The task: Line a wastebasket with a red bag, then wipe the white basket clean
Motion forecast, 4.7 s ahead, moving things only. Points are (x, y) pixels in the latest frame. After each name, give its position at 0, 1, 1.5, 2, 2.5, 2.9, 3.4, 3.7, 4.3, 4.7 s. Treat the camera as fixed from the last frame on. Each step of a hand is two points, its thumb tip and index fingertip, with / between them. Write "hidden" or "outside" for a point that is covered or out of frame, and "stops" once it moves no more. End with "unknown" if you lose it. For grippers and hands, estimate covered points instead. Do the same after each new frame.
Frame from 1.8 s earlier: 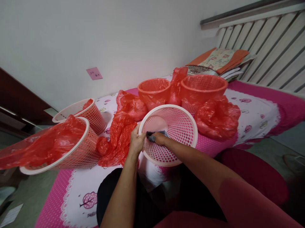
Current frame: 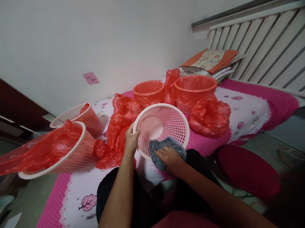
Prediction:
grey cleaning cloth: (165, 150) (173, 137) (148, 135) (147, 136) (146, 137) (147, 140) (152, 151) (160, 154) (171, 144) (164, 149)
right hand: (163, 160)/(154, 154) (172, 134)/(170, 131) (149, 137)/(146, 137) (145, 139)/(143, 138) (146, 140)/(146, 142) (148, 147)/(145, 146) (155, 161)/(147, 158) (162, 166)/(156, 162) (171, 150)/(169, 154) (165, 166)/(156, 157)

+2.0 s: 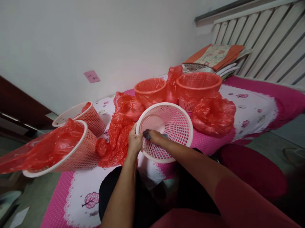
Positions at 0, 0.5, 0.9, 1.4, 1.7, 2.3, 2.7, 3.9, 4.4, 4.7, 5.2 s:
grey cleaning cloth: (149, 135) (148, 135) (149, 139) (155, 149) (162, 152) (174, 143) (166, 148) (169, 135) (152, 135) (146, 135) (148, 141)
right hand: (147, 138)/(145, 136) (148, 139)/(148, 141) (150, 145)/(147, 145) (157, 159)/(149, 157) (165, 165)/(158, 161) (174, 149)/(171, 152) (167, 165)/(158, 156) (168, 134)/(165, 129) unknown

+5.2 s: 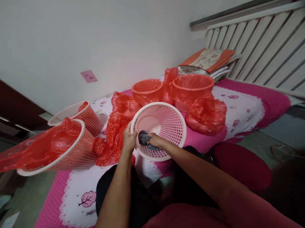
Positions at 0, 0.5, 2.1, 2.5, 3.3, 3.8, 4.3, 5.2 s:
grey cleaning cloth: (145, 139) (164, 149) (150, 136) (153, 135) hidden hidden (158, 149) (157, 128)
right hand: (146, 144)/(143, 142) (170, 144)/(166, 140) (142, 138)/(143, 138) (145, 139)/(144, 138) unknown

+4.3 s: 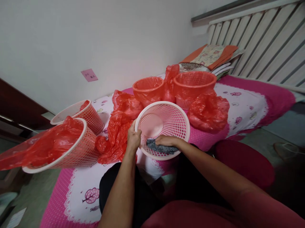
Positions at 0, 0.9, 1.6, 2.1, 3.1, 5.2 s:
grey cleaning cloth: (160, 147) (158, 126) (147, 135) (148, 137) (153, 152) (160, 137)
right hand: (156, 145)/(158, 147) (157, 120)/(154, 122) (140, 132)/(143, 132) (143, 130)/(142, 131) (149, 148)/(149, 150) (158, 143)/(160, 143)

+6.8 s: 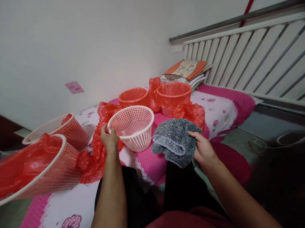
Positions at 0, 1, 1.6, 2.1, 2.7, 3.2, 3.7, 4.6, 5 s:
grey cleaning cloth: (175, 141) (178, 147) (176, 156) (197, 161) (191, 155) (192, 155) (174, 154) (167, 173) (170, 169)
left hand: (113, 129)/(107, 124) (172, 148)/(172, 147) (160, 135)/(161, 134) (164, 138)/(165, 143) (165, 140)/(161, 136) (165, 140)/(163, 141) (157, 133)/(153, 133) unknown
right hand: (185, 132)/(180, 126) (177, 132)/(175, 133) (183, 146)/(181, 150) (187, 139)/(188, 146) (190, 136)/(186, 141) (190, 137)/(190, 144) (183, 153)/(182, 153) (169, 153)/(164, 153) (173, 150)/(171, 150)

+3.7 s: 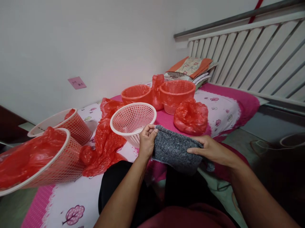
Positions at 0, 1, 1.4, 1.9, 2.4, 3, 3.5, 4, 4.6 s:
grey cleaning cloth: (177, 151) (170, 168) (173, 164) (185, 139) (185, 137) (183, 139) (184, 136) (188, 144) (182, 142)
right hand: (186, 150)/(185, 150) (172, 149)/(167, 149) (176, 146)/(174, 146) (200, 125)/(199, 125) (200, 125)/(201, 125) (196, 125)/(203, 129) (200, 128)/(203, 128) (203, 125)/(205, 125) (192, 130)/(193, 124)

